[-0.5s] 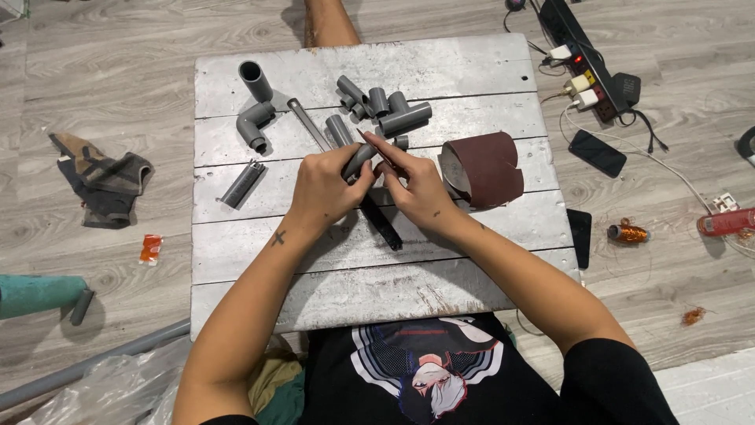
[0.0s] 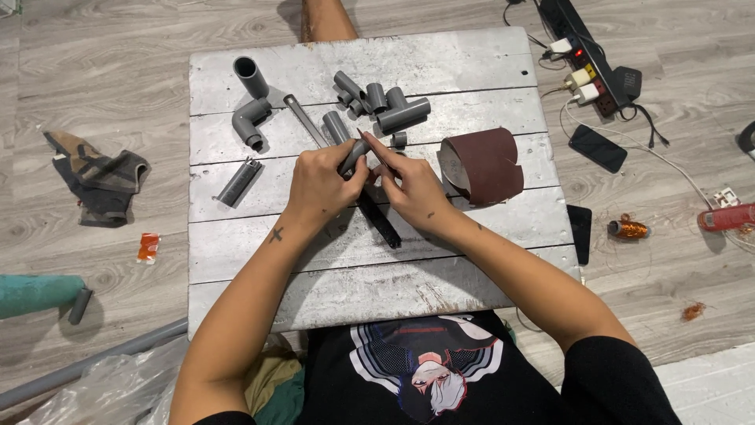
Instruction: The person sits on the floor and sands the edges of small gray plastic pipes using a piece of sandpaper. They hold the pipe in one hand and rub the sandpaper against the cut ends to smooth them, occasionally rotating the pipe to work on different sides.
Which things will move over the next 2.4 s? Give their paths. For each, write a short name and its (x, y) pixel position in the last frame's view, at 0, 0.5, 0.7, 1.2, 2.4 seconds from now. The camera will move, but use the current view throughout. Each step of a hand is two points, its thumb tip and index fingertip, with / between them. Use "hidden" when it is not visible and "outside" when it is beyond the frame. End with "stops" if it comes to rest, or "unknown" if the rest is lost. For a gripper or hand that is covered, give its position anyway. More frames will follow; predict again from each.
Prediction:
left hand: (362, 158)/(357, 146) (365, 156)/(358, 144) (368, 165)/(366, 156) (369, 159)/(366, 154) (375, 162)/(372, 158)

